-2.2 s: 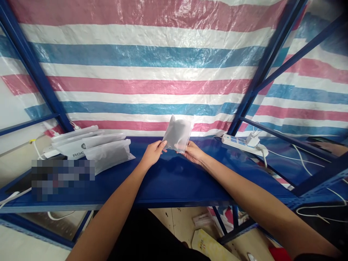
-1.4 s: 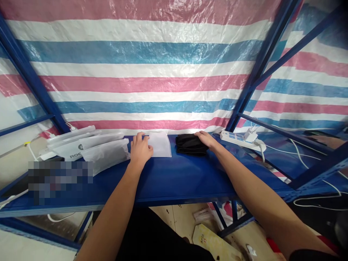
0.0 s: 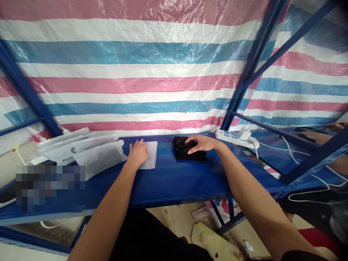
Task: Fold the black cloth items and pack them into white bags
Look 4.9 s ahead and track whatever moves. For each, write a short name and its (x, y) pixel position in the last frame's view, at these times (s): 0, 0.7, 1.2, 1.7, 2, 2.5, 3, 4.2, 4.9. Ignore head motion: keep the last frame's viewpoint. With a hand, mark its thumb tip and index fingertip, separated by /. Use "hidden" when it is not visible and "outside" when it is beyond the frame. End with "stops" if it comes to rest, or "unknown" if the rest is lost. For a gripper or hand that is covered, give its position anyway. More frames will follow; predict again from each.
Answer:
black cloth balaclava with orange logo: (189, 148) (188, 152) (188, 153) (196, 151) (195, 153) (203, 157) (207, 154) stops
translucent white plastic bag: (101, 158) (101, 158) (101, 158) (101, 158) (101, 158) (101, 158) (101, 158) (109, 147) (147, 150)
left hand: (147, 149)/(149, 144) (147, 149)/(149, 145) (147, 149)/(150, 145) (156, 149)/(154, 145) (157, 149)/(153, 143) (157, 149)/(152, 143) (118, 138)/(117, 136) (115, 135)/(118, 132) (157, 143)/(158, 144)
right hand: (189, 153)/(186, 145) (189, 121)/(189, 119) (180, 136)/(181, 136) (216, 128)/(217, 129) (179, 142)/(182, 133) (185, 150)/(182, 140) (162, 160)/(160, 155) (161, 151)/(162, 152) (166, 142)/(164, 143)

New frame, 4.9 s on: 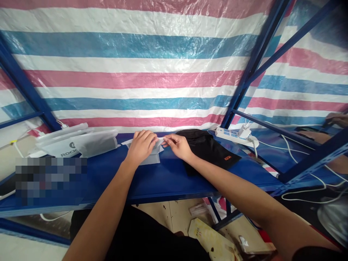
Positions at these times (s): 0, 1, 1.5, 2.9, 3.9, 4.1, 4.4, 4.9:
translucent white plastic bag: (146, 146) (159, 144) (164, 136) (158, 148) (146, 156) stops
black cloth balaclava with orange logo: hidden (168, 141) (163, 135) (173, 135) (159, 139) (159, 141) (161, 150) (198, 147)
left hand: (156, 139)/(157, 140) (163, 143)/(165, 140) (152, 134)/(147, 146) (158, 147)/(161, 142) (153, 133)/(150, 131) (151, 132)/(150, 132) (153, 130)/(156, 134) (192, 147)/(190, 147)
right hand: (165, 139)/(163, 140) (169, 145)/(166, 137) (163, 145)/(164, 139) (179, 131)/(181, 132) (174, 147)/(168, 134) (176, 145)/(171, 128) (176, 144)/(176, 136) (192, 111)/(196, 112)

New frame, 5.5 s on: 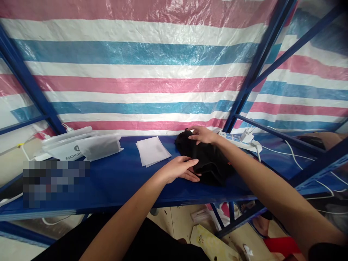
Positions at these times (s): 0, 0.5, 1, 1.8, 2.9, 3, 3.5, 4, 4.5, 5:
translucent white plastic bag: (150, 154) (152, 154) (153, 155) (154, 157) (157, 161) (155, 158) (153, 149) (153, 146) stops
translucent white plastic bag: (153, 151) (156, 151) (155, 152) (153, 156) (156, 160) (155, 157) (153, 149) (153, 145) stops
left hand: (200, 160)/(199, 164) (151, 139)/(152, 138) (150, 149)/(142, 144) (143, 144)/(145, 142) (148, 143)/(145, 142) (146, 141)/(143, 139) (141, 134)/(141, 134) (142, 134)/(141, 133) (143, 134)/(140, 134) (142, 134)/(139, 133)
right hand: (188, 138)/(186, 131) (214, 125)/(212, 123) (156, 153)/(160, 145) (159, 150)/(163, 150) (155, 150)/(158, 151) (156, 149)/(159, 149) (159, 139)/(163, 138) (162, 135)/(165, 134) stops

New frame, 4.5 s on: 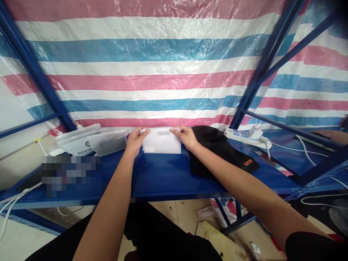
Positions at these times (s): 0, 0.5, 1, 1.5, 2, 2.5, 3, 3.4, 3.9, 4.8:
translucent white plastic bag: (162, 141) (161, 141) (161, 142) (162, 142) (160, 141) (161, 148) (161, 148) (161, 145) (155, 146) (156, 150)
translucent white plastic bag: (162, 141) (161, 140) (161, 141) (162, 141) (160, 140) (161, 147) (161, 147) (161, 144) (155, 145) (156, 150)
left hand: (150, 130)/(147, 130) (150, 130)/(146, 129) (150, 129)/(146, 130) (148, 129)/(145, 130) (146, 129)/(144, 130) (146, 145)/(143, 132) (146, 143)/(146, 135) (156, 146)/(158, 145) (145, 144)/(145, 138) (130, 136)/(123, 127)
right hand: (170, 130)/(172, 129) (170, 129)/(172, 129) (171, 129)/(175, 133) (172, 128)/(175, 132) (174, 127)/(175, 130) (172, 135)/(174, 138) (173, 138)/(174, 140) (173, 138)/(173, 140) (163, 149)/(172, 153) (165, 146)/(163, 148)

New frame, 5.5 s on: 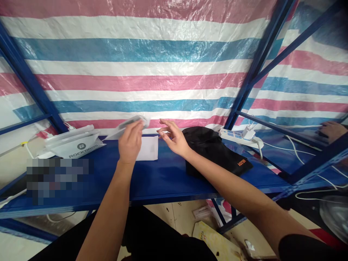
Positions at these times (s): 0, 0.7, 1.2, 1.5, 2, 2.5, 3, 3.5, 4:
translucent white plastic bag: (129, 127) (152, 137) (160, 132) (159, 136) (158, 132) (166, 132) (143, 136) (152, 131) (149, 150)
black cloth balaclava with orange logo: hidden hidden (159, 131) (160, 135) (158, 133) (166, 131) (174, 123) (161, 149) (167, 166)
left hand: (140, 130)/(145, 123) (155, 133)/(159, 128) (142, 131)/(145, 129) (145, 132)/(148, 129) (169, 145)/(174, 135) (150, 133)/(153, 138) (127, 129)/(133, 136) (138, 125)/(143, 128) (140, 130)/(141, 134)
right hand: (162, 134)/(160, 121) (170, 130)/(166, 129) (177, 126)/(177, 128) (170, 135)/(165, 131) (164, 143)/(165, 140) (163, 141)/(164, 140) (185, 127)/(181, 124) (173, 143)/(166, 141) (173, 156)/(165, 154)

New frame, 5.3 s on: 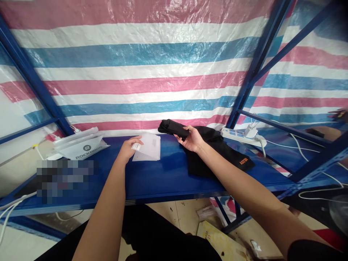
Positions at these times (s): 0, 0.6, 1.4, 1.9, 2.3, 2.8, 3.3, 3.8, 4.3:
black cloth balaclava with orange logo: (174, 129) (167, 137) (158, 138) (178, 144) (206, 151) (210, 153) (217, 152) (215, 149) (215, 149)
left hand: (143, 146)/(142, 144) (138, 137)/(136, 131) (145, 129)/(148, 129) (163, 134)/(167, 134) unknown
right hand: (183, 129)/(182, 128) (178, 128)/(174, 135) (165, 146)/(162, 136) (191, 104)/(189, 111) (190, 122)/(194, 126) (190, 136)/(190, 128) (233, 132)/(234, 135) (165, 146)/(162, 141) (159, 148)/(158, 144)

